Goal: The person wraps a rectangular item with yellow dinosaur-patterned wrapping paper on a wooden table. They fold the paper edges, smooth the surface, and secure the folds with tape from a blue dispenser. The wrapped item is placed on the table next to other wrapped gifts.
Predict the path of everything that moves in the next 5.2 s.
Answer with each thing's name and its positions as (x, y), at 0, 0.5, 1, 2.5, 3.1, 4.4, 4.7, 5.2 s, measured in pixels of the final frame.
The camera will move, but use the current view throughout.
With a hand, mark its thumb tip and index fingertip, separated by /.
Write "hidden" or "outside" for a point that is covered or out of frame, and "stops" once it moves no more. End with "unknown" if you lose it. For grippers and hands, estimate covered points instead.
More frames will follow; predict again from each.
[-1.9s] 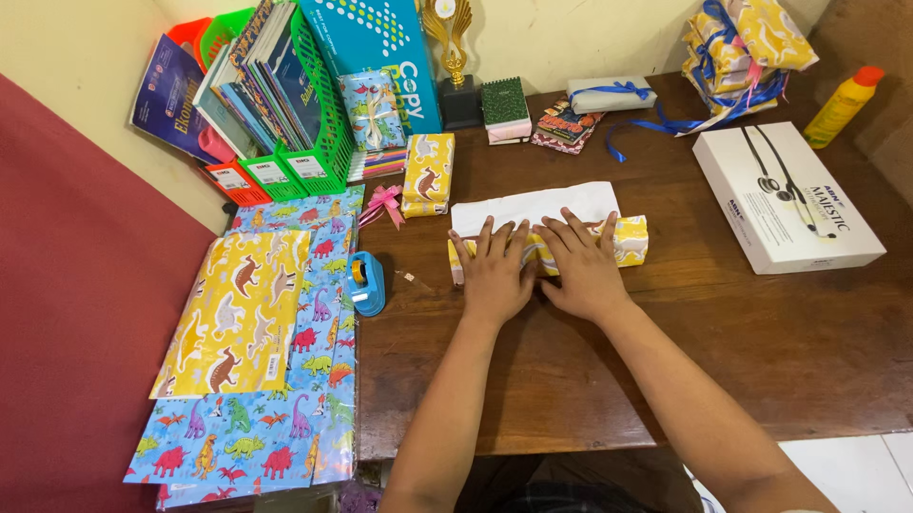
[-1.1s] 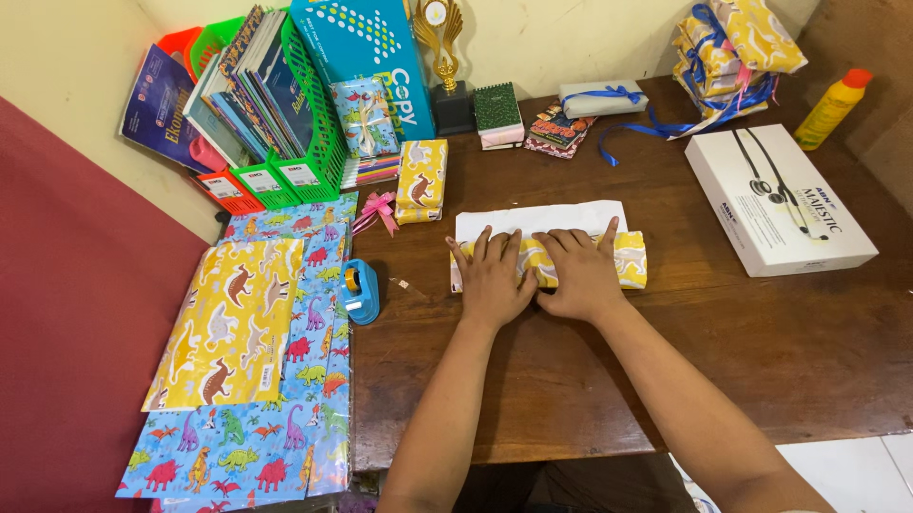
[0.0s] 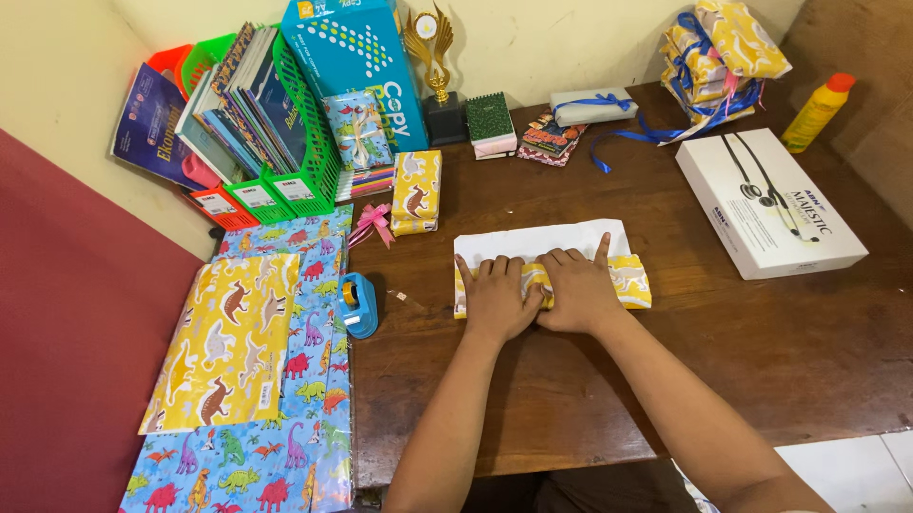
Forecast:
left hand: (537, 287)/(518, 267) (540, 290)/(520, 267) (543, 296)/(523, 269) (542, 290)/(521, 273) (548, 291)/(523, 272) (530, 288)/(512, 294) (525, 278)/(500, 256) (493, 266)/(485, 254)
right hand: (544, 309)/(546, 262) (541, 313)/(545, 263) (535, 321)/(549, 268) (537, 325)/(541, 270) (534, 327)/(545, 274) (530, 332)/(539, 284) (537, 340)/(539, 286) (539, 344)/(537, 281)

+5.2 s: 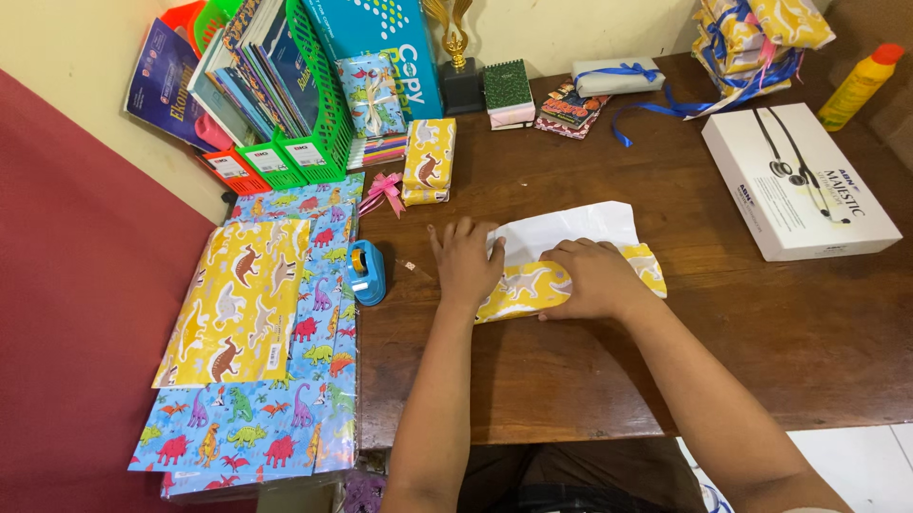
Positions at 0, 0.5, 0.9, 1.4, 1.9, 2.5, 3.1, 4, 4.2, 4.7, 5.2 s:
long package in yellow dinosaur wrapping paper: (561, 276) (558, 261) (554, 255) (552, 251) (549, 249) (552, 248) (549, 239) (547, 231) stops
left hand: (501, 241)/(494, 229) (513, 256)/(507, 251) (511, 256)/(505, 253) (510, 257)/(508, 251) (507, 257)/(506, 251) (514, 262)/(517, 245) (519, 252)/(518, 250) (518, 252)/(523, 243) (528, 252)/(526, 220) (526, 257)/(492, 212) (516, 256)/(524, 244)
right hand: (546, 322)/(547, 258) (536, 302)/(546, 240) (538, 293)/(545, 242) (534, 285)/(550, 248) (534, 284)/(543, 224) (537, 279)/(546, 247) (539, 267)/(550, 243) (548, 249)/(537, 236) (544, 253)/(536, 238) (542, 253)/(538, 237) (546, 255)/(546, 239)

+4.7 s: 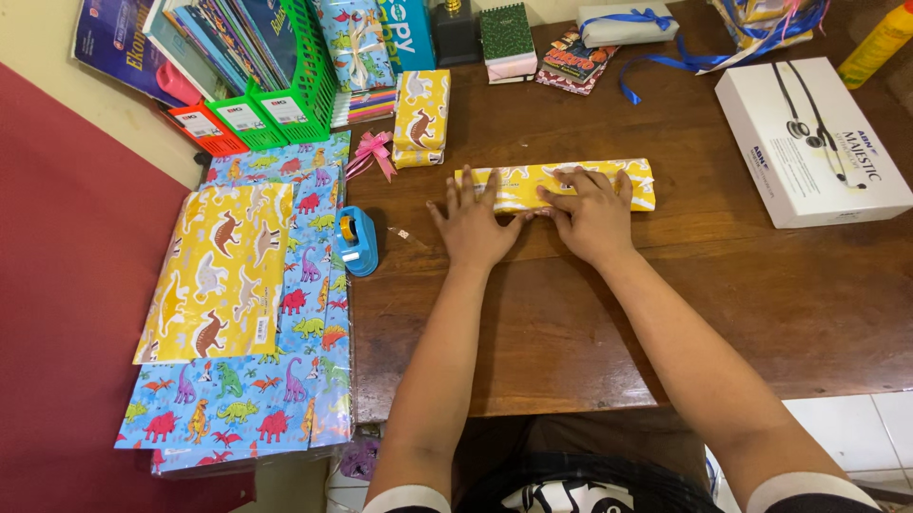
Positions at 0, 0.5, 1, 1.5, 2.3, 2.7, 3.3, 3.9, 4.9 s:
left hand: (529, 215)/(493, 166) (519, 215)/(527, 202) (516, 214)/(526, 201) (520, 215)/(520, 180) (523, 213)/(525, 194) (519, 208)/(516, 203) (521, 207)/(515, 203) (542, 234)/(539, 189) (506, 211)/(504, 207)
right hand: (547, 211)/(543, 194) (551, 213)/(551, 197) (583, 208)/(603, 153) (573, 214)/(543, 197) (557, 214)/(547, 198) (559, 212)/(556, 199) (551, 224)/(548, 190) (561, 211)/(551, 194) (544, 220)/(548, 197)

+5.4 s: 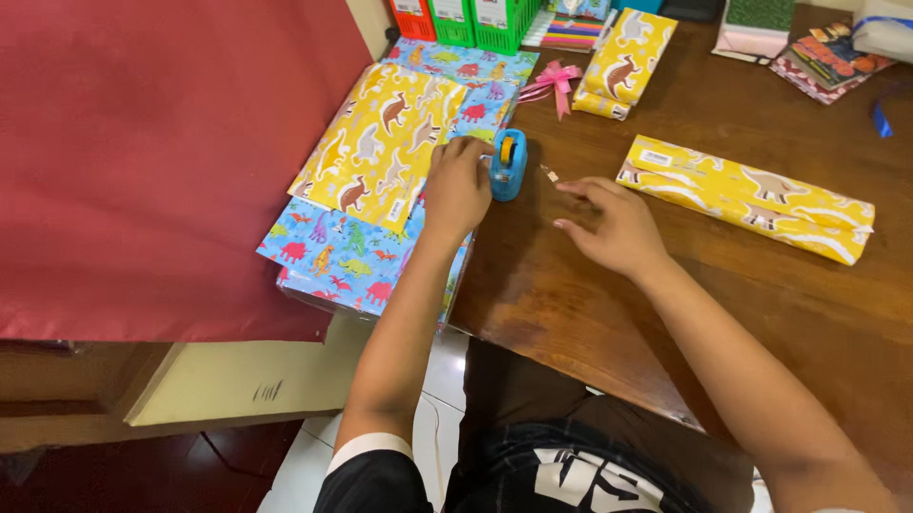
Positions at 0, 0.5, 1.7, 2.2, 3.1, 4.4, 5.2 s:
long package in yellow dinosaur wrapping paper: (745, 198) (745, 198) (745, 198) (745, 198) (759, 203) (738, 223) (736, 225)
strip of clear tape: hidden hidden (489, 203) (524, 198) (705, 181) (679, 188) (669, 208)
left hand: (485, 166)/(491, 150) (491, 167)/(481, 169) (489, 212)/(486, 215) (524, 218)/(514, 216) (711, 180)/(694, 178) (680, 203)/(670, 200) (666, 211)/(661, 212)
right hand: (561, 226)/(564, 190) (502, 197)/(505, 154) (492, 189)/(492, 172) (524, 180)/(523, 165) (696, 216)/(718, 200) (687, 229)/(700, 173) (688, 225)/(695, 192)

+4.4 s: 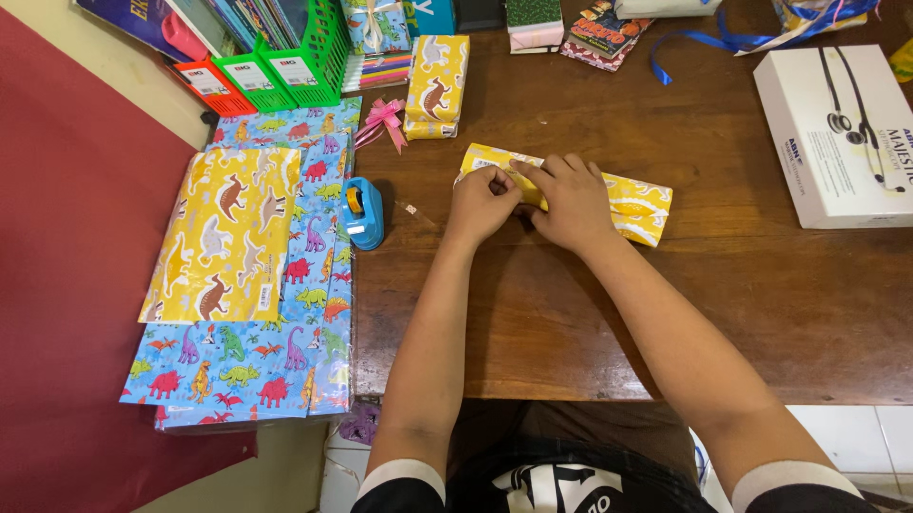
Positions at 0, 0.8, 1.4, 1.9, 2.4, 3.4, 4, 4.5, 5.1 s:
long package in yellow dinosaur wrapping paper: (565, 194) (566, 195) (565, 193) (567, 194) (566, 193) (543, 189) stops
strip of clear tape: (511, 178) (513, 197) (508, 200) hidden hidden hidden hidden hidden hidden
left hand: (516, 191)/(509, 191) (511, 200)/(508, 203) (516, 208)/(489, 202) (512, 206)/(479, 205) (499, 208)/(484, 206) (358, 214)/(331, 198) (350, 210)/(351, 220) (343, 239)/(344, 245) (362, 244)/(359, 251)
right hand: (530, 213)/(515, 162) (529, 209)/(521, 178) (530, 206)/(521, 179) (519, 202)/(522, 179) (512, 204)/(532, 177) (404, 248)/(386, 207) (366, 237)/(346, 196) (356, 238)/(335, 212) (356, 238)/(343, 215)

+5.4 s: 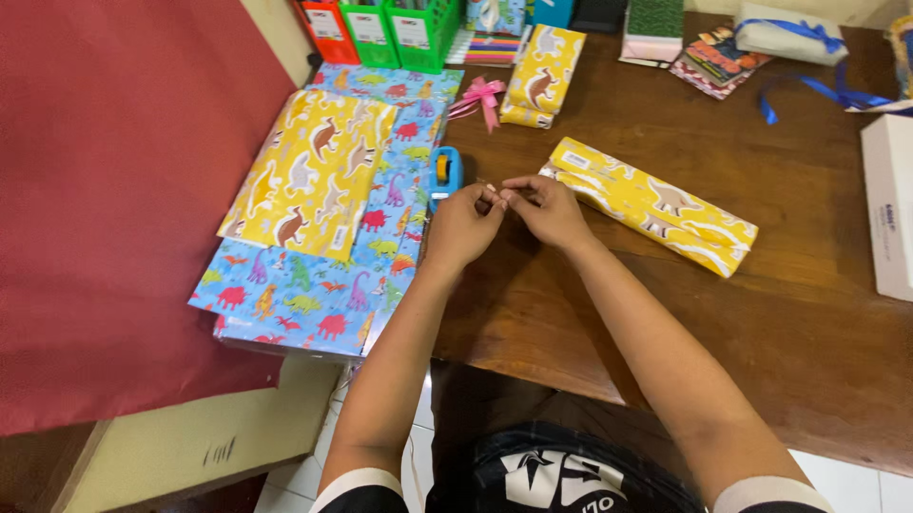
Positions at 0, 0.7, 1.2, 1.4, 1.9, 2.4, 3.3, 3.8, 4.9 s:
long package in yellow dinosaur wrapping paper: (649, 207) (664, 206) (665, 210) (667, 209) (664, 210) (662, 208) (668, 212) (658, 205) (658, 205)
strip of clear tape: (498, 194) (667, 203) (644, 205) (644, 205) (640, 210) (633, 212) (612, 178) hidden hidden
left hand: (503, 203)/(496, 206) (662, 207)/(656, 202) (652, 213)/(627, 204) (653, 213)/(628, 205) (651, 215)/(627, 214) (644, 225)/(620, 216) (613, 180)/(599, 186) (538, 238)/(530, 232) (441, 207)/(437, 215)
right hand: (506, 195)/(504, 186) (678, 200)/(683, 196) (663, 206)/(673, 196) (664, 206)/(671, 197) (664, 242)/(668, 197) (663, 239)/(665, 201) (655, 235)/(657, 214) (573, 251)/(571, 224) (453, 206)/(446, 158)

